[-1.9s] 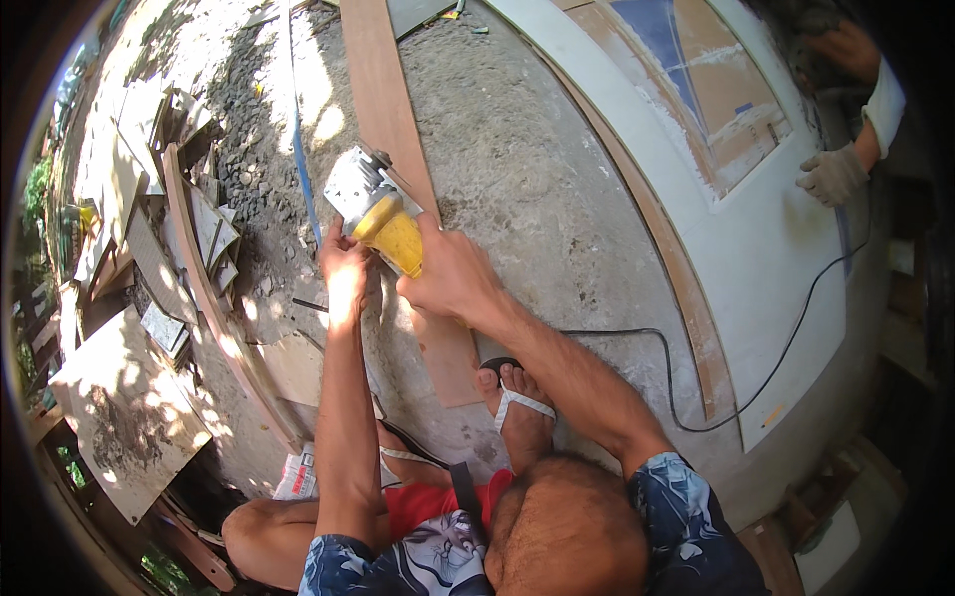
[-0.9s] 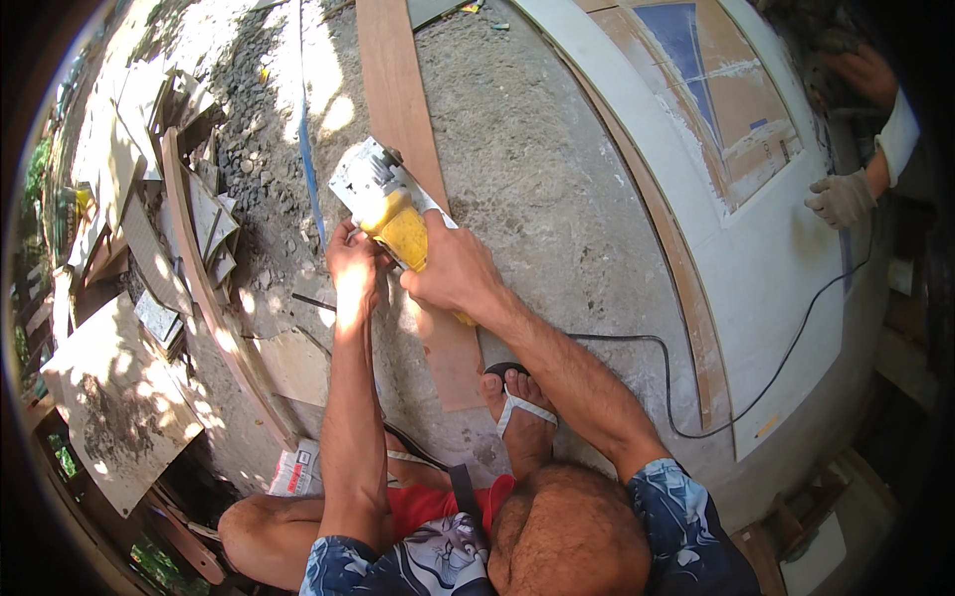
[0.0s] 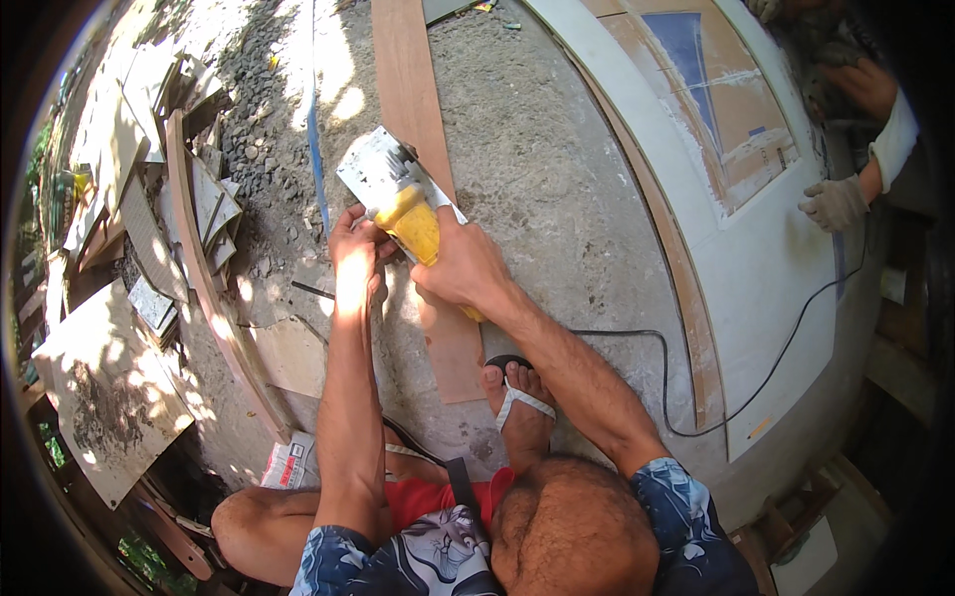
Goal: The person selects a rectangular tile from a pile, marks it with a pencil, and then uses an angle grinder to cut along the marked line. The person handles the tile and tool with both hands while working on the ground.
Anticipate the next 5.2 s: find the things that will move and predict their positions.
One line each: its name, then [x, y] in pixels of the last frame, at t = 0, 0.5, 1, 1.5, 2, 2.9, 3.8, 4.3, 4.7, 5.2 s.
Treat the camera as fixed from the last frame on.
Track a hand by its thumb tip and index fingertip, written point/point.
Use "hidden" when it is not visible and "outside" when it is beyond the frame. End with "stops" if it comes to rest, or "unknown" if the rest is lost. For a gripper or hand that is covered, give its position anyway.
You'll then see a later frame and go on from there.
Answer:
yellow angle grinder: [409, 218] [415, 225] [424, 235] [436, 247] [445, 257] [455, 269] [511, 265] [412, 236] [398, 189] [402, 183]
white rectangular tile: [389, 189] [389, 188] [390, 188] [391, 188] [391, 190] [392, 190] [393, 233] [369, 246] [361, 216] [363, 212]
left hand: [377, 216]/[371, 204] [379, 216]/[372, 203] [380, 216]/[372, 203] [382, 217]/[373, 204] [384, 215]/[373, 204] [385, 206]/[373, 201] [357, 258]/[363, 269] [355, 246]/[350, 253] [350, 216]/[344, 220] [362, 214]/[352, 212]
right hand: [427, 267]/[445, 230] [426, 274]/[451, 235] [433, 282]/[460, 245] [450, 296]/[472, 260] [464, 305]/[480, 268] [475, 317]/[491, 282] [512, 318]/[529, 276] [437, 288]/[450, 242] [422, 247]/[438, 205] [421, 236]/[439, 196]

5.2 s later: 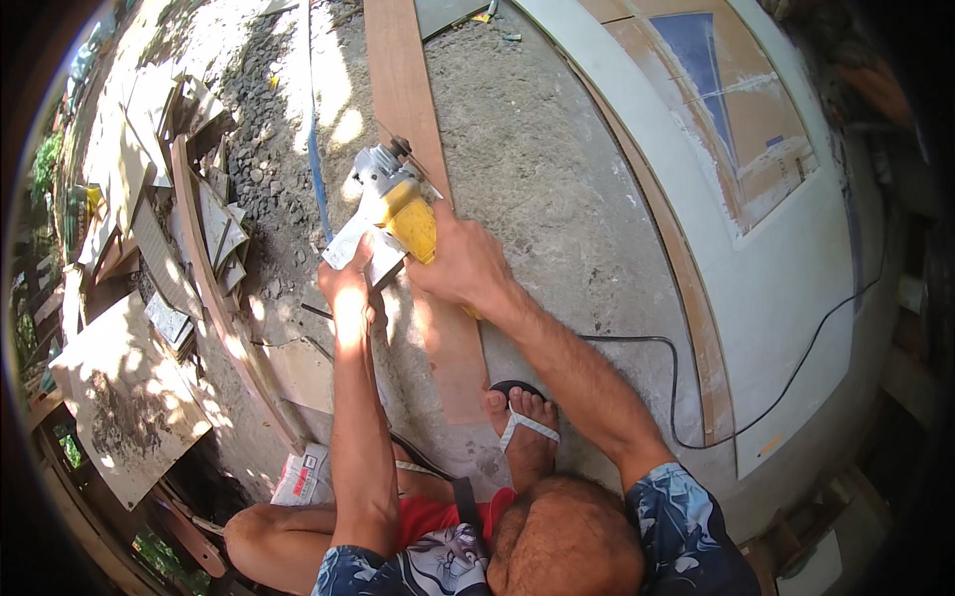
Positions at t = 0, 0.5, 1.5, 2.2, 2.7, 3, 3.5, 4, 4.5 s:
yellow angle grinder: [404, 210] [402, 212] [407, 215] [419, 232] [429, 240] [435, 249] [444, 257] [491, 264] [488, 255]
white rectangular tile: [370, 235] [370, 237] [374, 237] [378, 228] [382, 225] [382, 225] [384, 221] [417, 255] [422, 243]
left hand: [368, 237]/[359, 234] [369, 235]/[360, 233] [372, 235]/[364, 230] [371, 231]/[359, 235] [370, 237]/[362, 232] [373, 229]/[344, 243] [375, 226]/[340, 243] [388, 286]/[389, 305] [430, 281]/[403, 296]
right hand: [424, 265]/[443, 222] [422, 262]/[441, 224] [417, 263]/[444, 227] [428, 278]/[453, 235] [449, 291]/[468, 253] [455, 298]/[473, 260] [465, 309]/[481, 270] [496, 314]/[514, 273] [494, 305]/[512, 266]

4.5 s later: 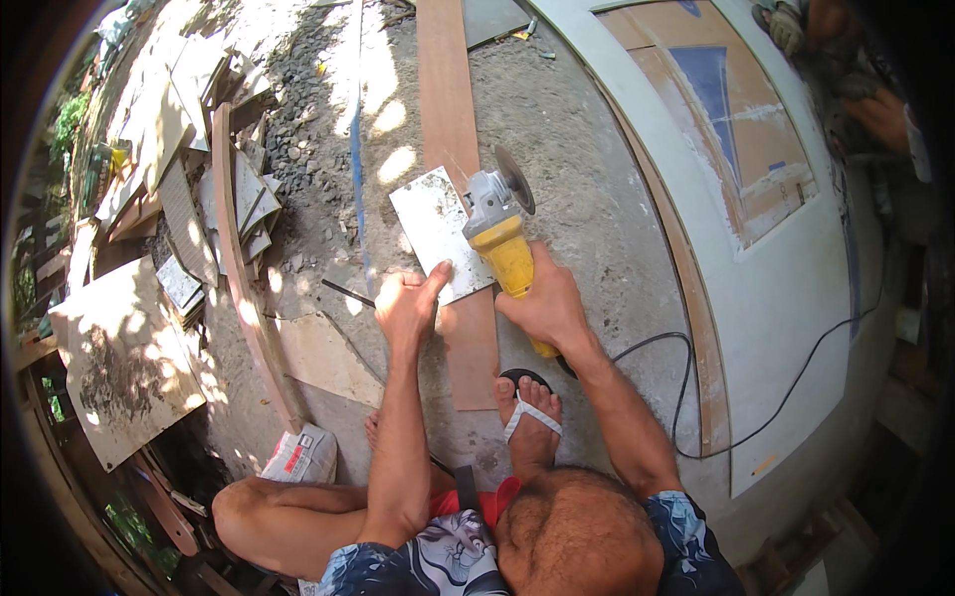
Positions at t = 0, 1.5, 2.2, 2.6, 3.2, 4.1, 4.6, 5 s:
yellow angle grinder: [503, 246] [416, 202] [417, 202] [420, 206] [428, 220] [442, 241] [452, 252] [458, 262]
white rectangular tile: [440, 234] [431, 223] [432, 223] [434, 223] [430, 219] stops
left hand: [444, 270]/[416, 284] [414, 238]/[410, 247] [414, 236]/[410, 248] [412, 239]/[409, 247] [407, 241]/[411, 242] [413, 235]/[412, 241] stops
right hand: [506, 293]/[525, 259] [427, 249]/[451, 213] [429, 252]/[451, 214] [425, 254]/[454, 221] [438, 268]/[462, 231] [453, 289]/[477, 252] [466, 302]/[486, 266] [474, 311]/[492, 273]

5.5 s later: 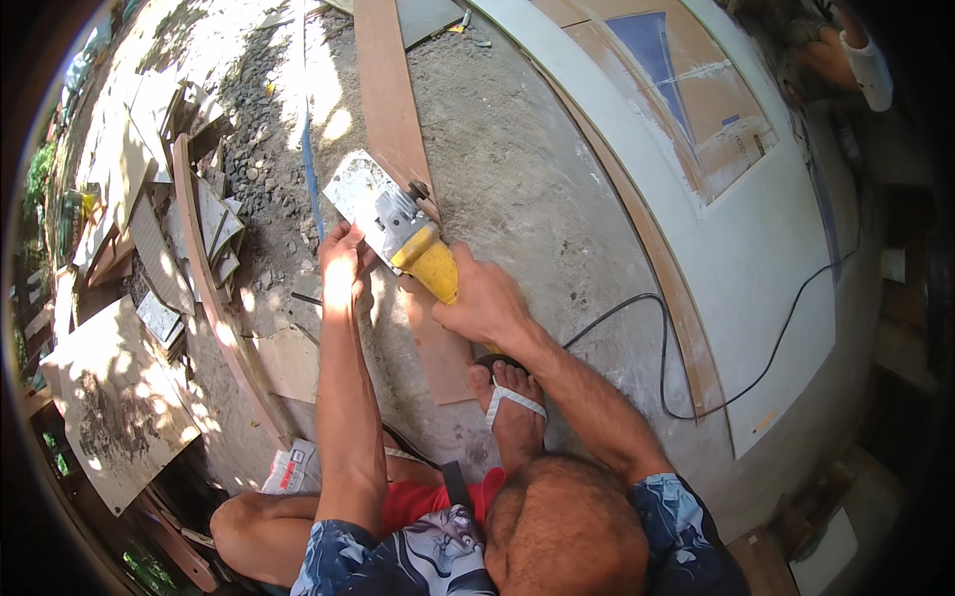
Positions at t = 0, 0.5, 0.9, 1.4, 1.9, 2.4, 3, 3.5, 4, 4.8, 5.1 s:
yellow angle grinder: [424, 258] [388, 231] [391, 231] [389, 231] [393, 231] [403, 242] [414, 252] [421, 259] [490, 270] [505, 258] [502, 259]
white rectangular tile: [373, 207] [360, 191] [360, 194] [361, 194] [363, 193] [365, 194] [364, 196] [364, 197] [336, 210] [314, 207] [312, 208]
left hand: [360, 222]/[361, 229] [361, 227]/[352, 208] [360, 227]/[350, 216] [358, 228]/[349, 215] [360, 223]/[352, 213] [361, 224]/[353, 214] [359, 224]/[352, 216] [359, 222]/[352, 214] [339, 233]/[327, 217] [322, 241]/[296, 214] [317, 246]/[291, 221]
right hand: [442, 305]/[456, 262] [407, 281]/[424, 235] [412, 277]/[428, 239] [405, 275]/[426, 238] [408, 278]/[427, 238] [414, 285]/[433, 236] [433, 296]/[447, 259] [441, 305]/[455, 267] [495, 318]/[507, 281] [505, 307]/[518, 272] [502, 308]/[516, 272]

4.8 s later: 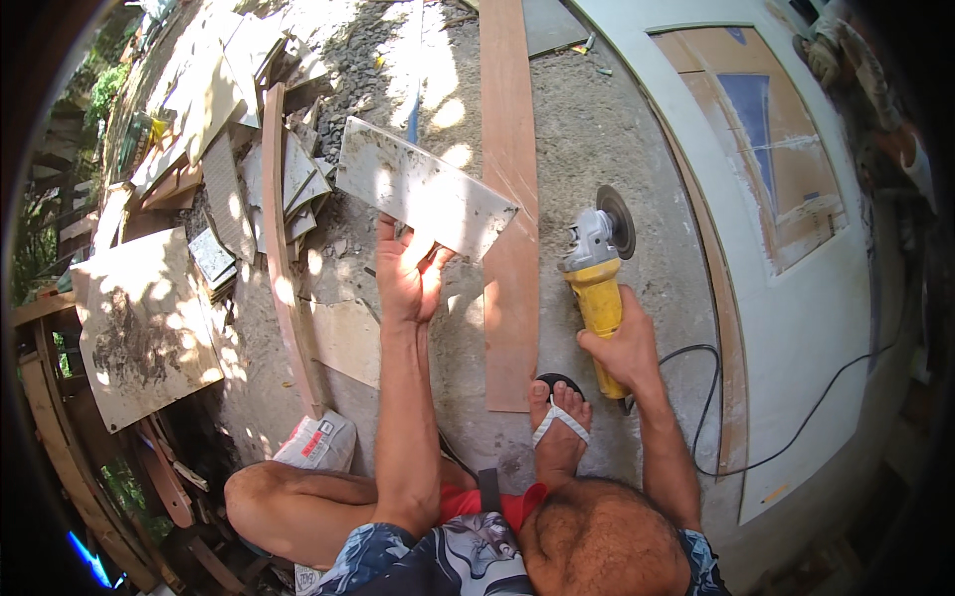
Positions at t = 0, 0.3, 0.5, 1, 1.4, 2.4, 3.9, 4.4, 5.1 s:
yellow angle grinder: [595, 285] [592, 285] [591, 285] [591, 280] [592, 281] [598, 281] [572, 269] [544, 238] hidden
white rectangular tile: [425, 189] [421, 189] [422, 190] [460, 228] [479, 236] [468, 212] [466, 212] [465, 182] [458, 192]
left hand: [426, 224]/[403, 191] [419, 228]/[396, 196] [418, 229]/[395, 198] [460, 243]/[451, 240] [497, 270]/[466, 258] [446, 250]/[440, 178] [460, 259]/[435, 191] [459, 237]/[440, 165] [450, 237]/[441, 181]
right hand: [586, 331]/[604, 301] [582, 331]/[601, 301] [582, 332]/[600, 305] [579, 327]/[597, 298] [582, 328]/[599, 300] [587, 329]/[606, 301] [567, 316]/[586, 285] [549, 287]/[567, 255] unknown

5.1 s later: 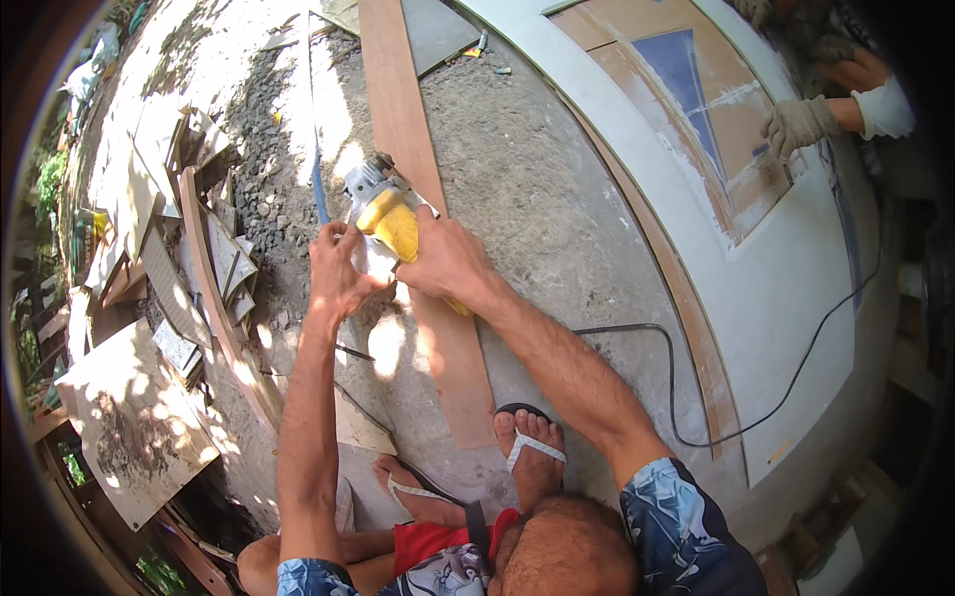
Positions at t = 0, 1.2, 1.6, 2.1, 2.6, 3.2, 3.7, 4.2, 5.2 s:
yellow angle grinder: hidden [397, 226] [406, 232] [412, 239] [418, 246] [424, 253] [430, 260] [518, 297] [527, 305]
white rectangular tile: [379, 238] [382, 239] [386, 236] [384, 232] [383, 229] [384, 226] [385, 227] [348, 248] [360, 291]
left hand: [382, 287]/[360, 232] [390, 286]/[360, 234] [389, 286]/[355, 216] [385, 284]/[354, 212] [389, 284]/[355, 211] [387, 285]/[354, 211] [385, 283]/[355, 210] [364, 290]/[299, 236] [391, 329]/[298, 276]

